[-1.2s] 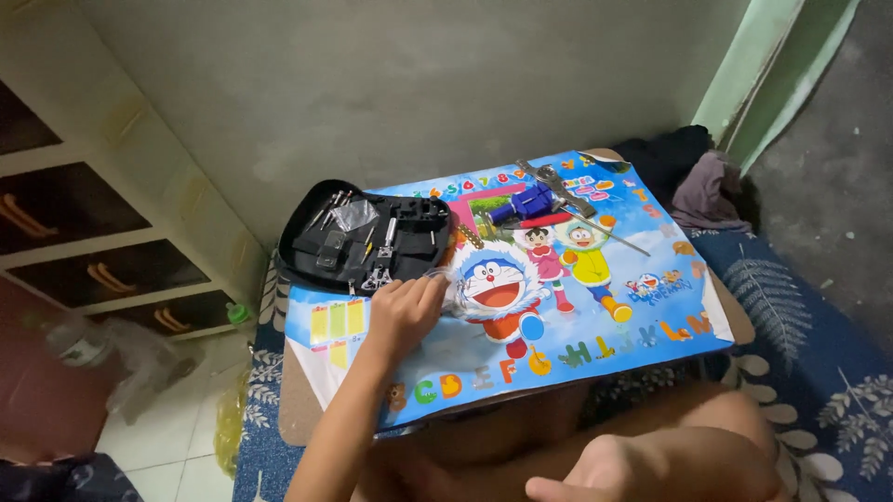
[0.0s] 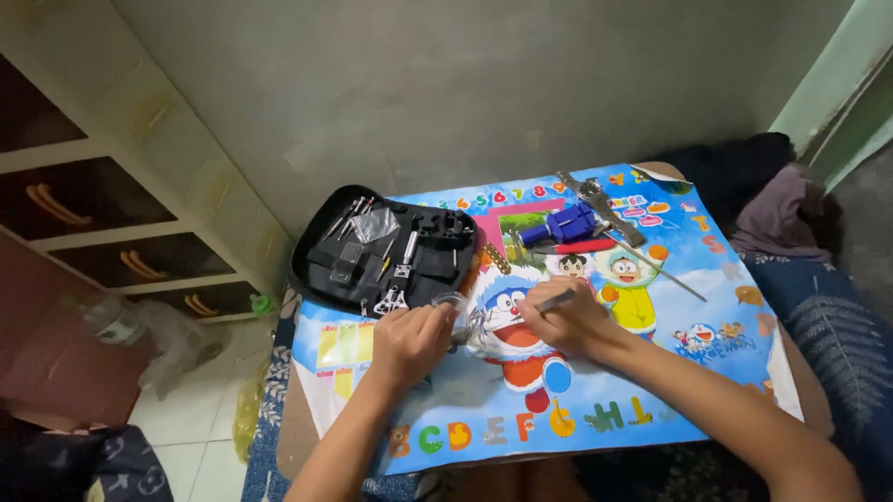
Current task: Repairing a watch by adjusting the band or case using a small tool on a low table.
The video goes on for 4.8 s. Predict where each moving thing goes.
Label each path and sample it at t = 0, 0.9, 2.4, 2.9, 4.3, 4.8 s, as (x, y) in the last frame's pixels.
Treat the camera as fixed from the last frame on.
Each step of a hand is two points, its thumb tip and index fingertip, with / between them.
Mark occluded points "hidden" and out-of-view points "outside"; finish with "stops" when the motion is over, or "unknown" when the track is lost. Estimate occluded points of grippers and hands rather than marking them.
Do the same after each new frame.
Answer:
dark metal tweezers: (551, 303) (558, 314) (554, 316) (531, 333) (525, 337) (523, 342)
right hand: (520, 302)/(545, 326) (521, 316)/(543, 343) (526, 321)/(540, 350) (498, 328)/(521, 349) (492, 338)/(516, 346) (491, 333)/(508, 349)

